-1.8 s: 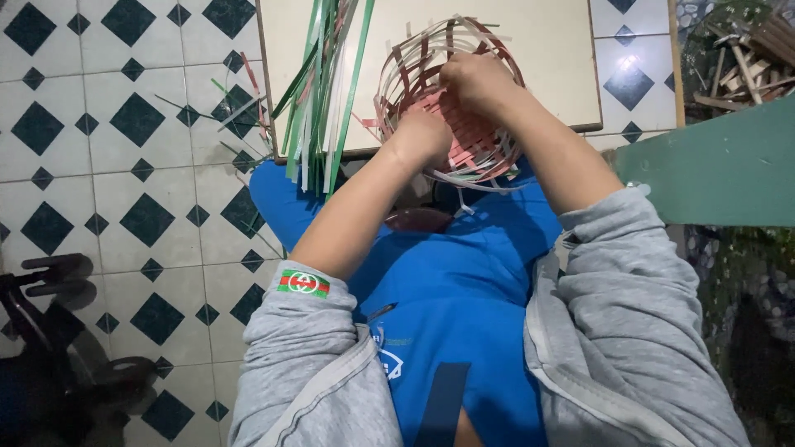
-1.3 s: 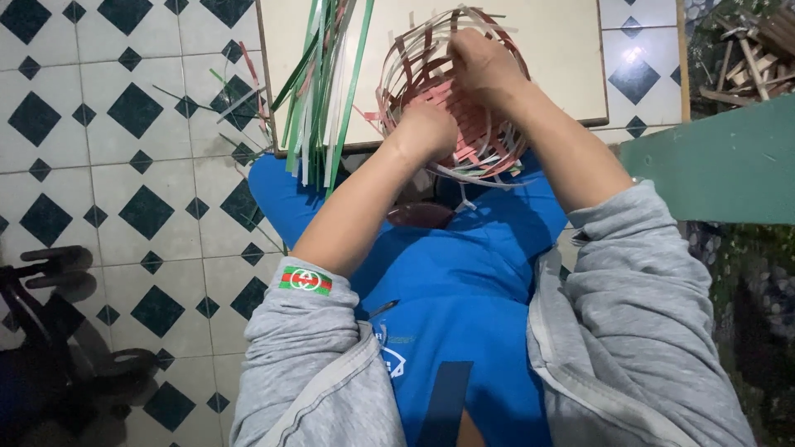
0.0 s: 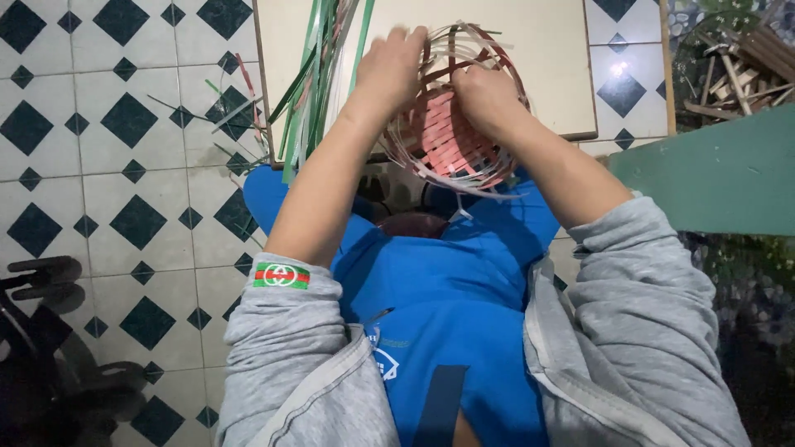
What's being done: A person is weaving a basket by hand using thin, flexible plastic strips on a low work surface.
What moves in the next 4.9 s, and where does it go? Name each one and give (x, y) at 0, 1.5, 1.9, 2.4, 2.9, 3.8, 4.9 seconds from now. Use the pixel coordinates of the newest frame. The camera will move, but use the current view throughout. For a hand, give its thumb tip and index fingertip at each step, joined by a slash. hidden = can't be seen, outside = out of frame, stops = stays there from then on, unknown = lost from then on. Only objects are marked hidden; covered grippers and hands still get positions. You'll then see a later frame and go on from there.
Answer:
pink and white woven basket: (455, 109) (439, 114) (432, 94) (437, 99) (438, 95) (444, 111) (441, 108)
white plastic weaving strip: hidden hidden hidden hidden hidden (479, 40) (495, 15)
left hand: (403, 83)/(423, 43) (466, 146)/(469, 133) (417, 151)/(416, 126) (431, 144)/(427, 131) (458, 138)/(450, 118) (426, 168)/(424, 164) (422, 169)/(428, 161)
right hand: (467, 88)/(468, 91) (456, 95)/(459, 100) (452, 75)/(454, 82) (442, 86)/(448, 85) (448, 84)/(453, 90) (499, 52)/(502, 57) (500, 27)/(496, 29)

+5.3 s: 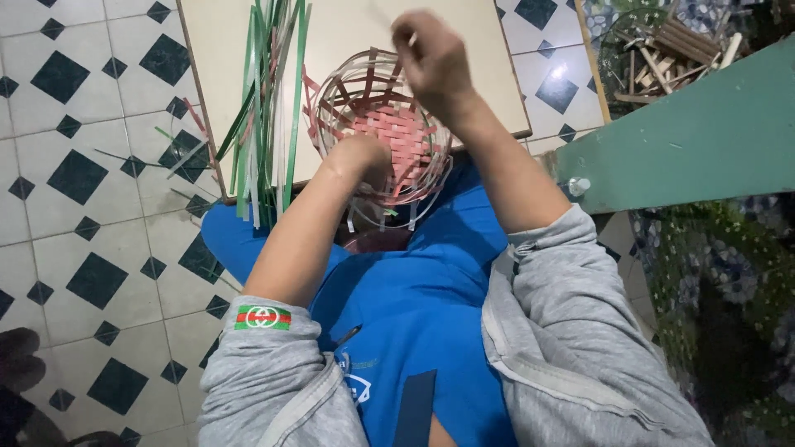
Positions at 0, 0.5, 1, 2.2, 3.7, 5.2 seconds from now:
white plastic weaving strip: (395, 30) (436, 50) (420, 43) hidden hidden hidden
left hand: (375, 186)/(381, 172) (402, 160)/(385, 160) (405, 169)/(395, 109) (379, 157)/(380, 150) (394, 186)/(396, 142) (399, 180)/(395, 150)
right hand: (401, 33)/(398, 42) (444, 21)/(449, 22) (422, 49)/(417, 35) (394, 122)/(380, 99) (413, 115)/(415, 102) (424, 96)/(415, 99)

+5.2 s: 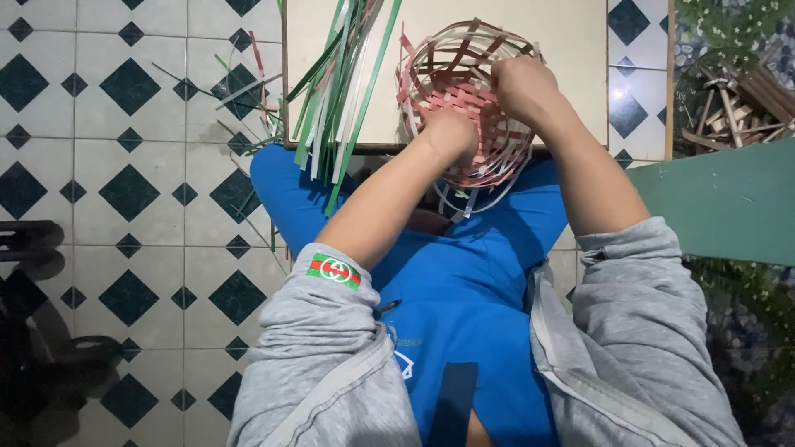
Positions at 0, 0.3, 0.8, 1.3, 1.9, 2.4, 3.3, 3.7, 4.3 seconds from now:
pink and white woven basket: (470, 107) (469, 108) (467, 109) (472, 107) (468, 108) (473, 105) (466, 119) (471, 113) (454, 96)
left hand: (464, 168)/(466, 137) (471, 170)/(469, 135) (468, 166)/(471, 137) (464, 151)/(465, 143) (468, 162)/(463, 148) (472, 159)/(469, 161) (406, 62)/(462, 27) (478, 148)/(486, 134) (446, 185)/(435, 172)
right hand: (511, 88)/(500, 89) (502, 106)/(503, 99) (502, 81)/(494, 80) (502, 103)/(496, 108) (481, 94)/(485, 94) (482, 94)/(481, 76) (474, 101)/(476, 106) (481, 129)/(477, 118) (487, 102)/(483, 95)

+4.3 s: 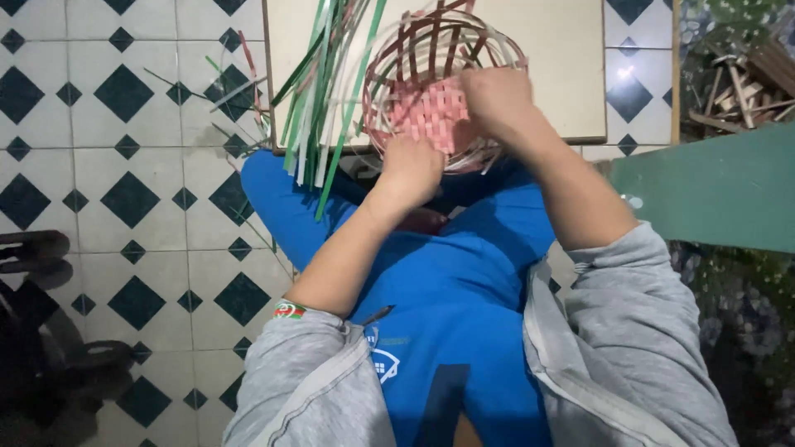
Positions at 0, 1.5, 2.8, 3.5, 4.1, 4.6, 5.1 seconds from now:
pink and white woven basket: (445, 94) (465, 97) (463, 99) stops
left hand: (440, 185)/(428, 172) (476, 144)/(471, 136) (466, 160)/(496, 150) (466, 160)/(502, 147) (488, 154)/(503, 143) (478, 162)/(474, 168) (475, 157)/(478, 162)
right hand: (479, 98)/(474, 91) (485, 75)/(490, 89) (510, 75)/(508, 81) (503, 67)/(496, 69) (506, 82)/(496, 74) (524, 79)/(510, 63) (493, 73)/(492, 56)

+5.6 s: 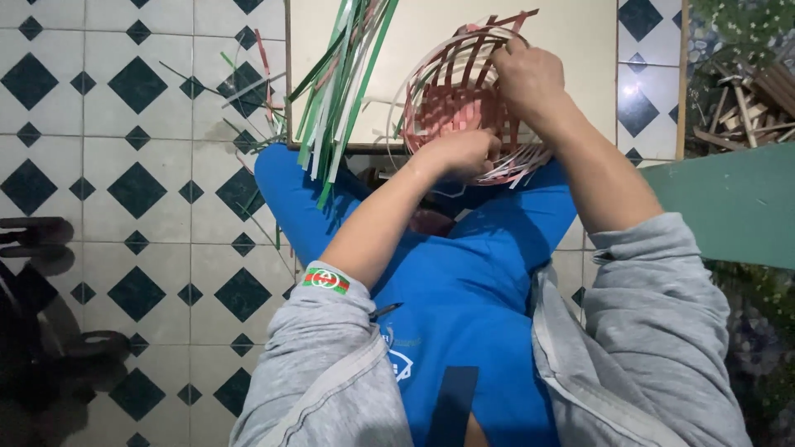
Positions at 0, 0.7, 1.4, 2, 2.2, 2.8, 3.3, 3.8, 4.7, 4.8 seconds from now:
white plastic weaving strip: hidden hidden hidden hidden hidden hidden hidden (537, 180) (473, 199) (436, 181)
left hand: (489, 166)/(494, 167) (490, 149)/(502, 149) (475, 149)/(490, 157) (470, 152)/(478, 150) (464, 146)/(474, 127) (466, 148)/(465, 148) (459, 158)/(470, 153) (457, 163)/(469, 153) (468, 142)/(477, 147) (467, 144)/(474, 148)
right hand: (510, 75)/(503, 63) (512, 96)/(521, 97) (546, 106)/(539, 100) (511, 113)/(507, 113) (513, 116)/(507, 115) (493, 128)/(498, 128) (511, 98)/(510, 99) (528, 99)/(522, 102) (499, 139)/(502, 137) (489, 132)/(486, 135)

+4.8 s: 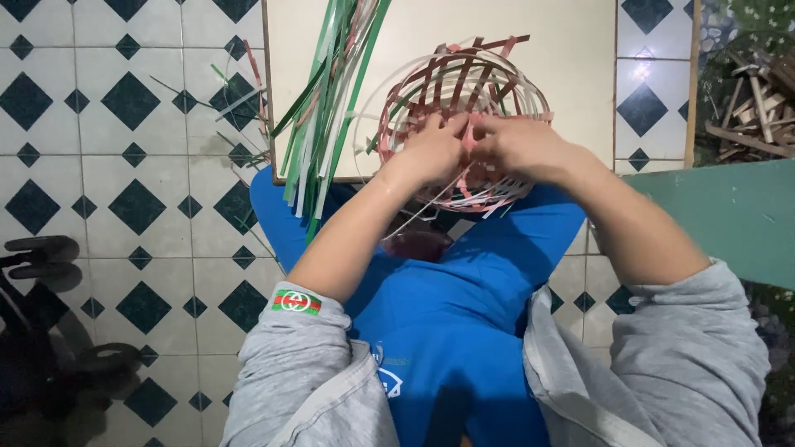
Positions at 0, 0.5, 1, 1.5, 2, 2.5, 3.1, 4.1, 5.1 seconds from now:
pink and white woven basket: (462, 129) (463, 133) (465, 129) (464, 131) (467, 130) (462, 128) (463, 133) (463, 132) (463, 99)
white plastic weaving strip: (425, 207) (451, 180) (452, 191) (477, 173) (476, 159) (553, 96) (514, 115) (576, 140) (521, 134)
left hand: (457, 165)/(465, 168) (482, 178)/(488, 156) (468, 161)/(473, 158) (457, 196)/(477, 181) (478, 183)/(470, 154) (460, 207)/(477, 197) (415, 178)/(405, 188) (434, 200)/(436, 193) (467, 145)/(460, 148)
right hand: (479, 158)/(476, 159) (497, 161)/(502, 155) (483, 163)/(478, 156) (495, 153)/(482, 144) (479, 163)/(478, 160) (550, 101)/(540, 105) (521, 130)/(513, 133) (463, 186)/(472, 178) (544, 131)/(540, 118)

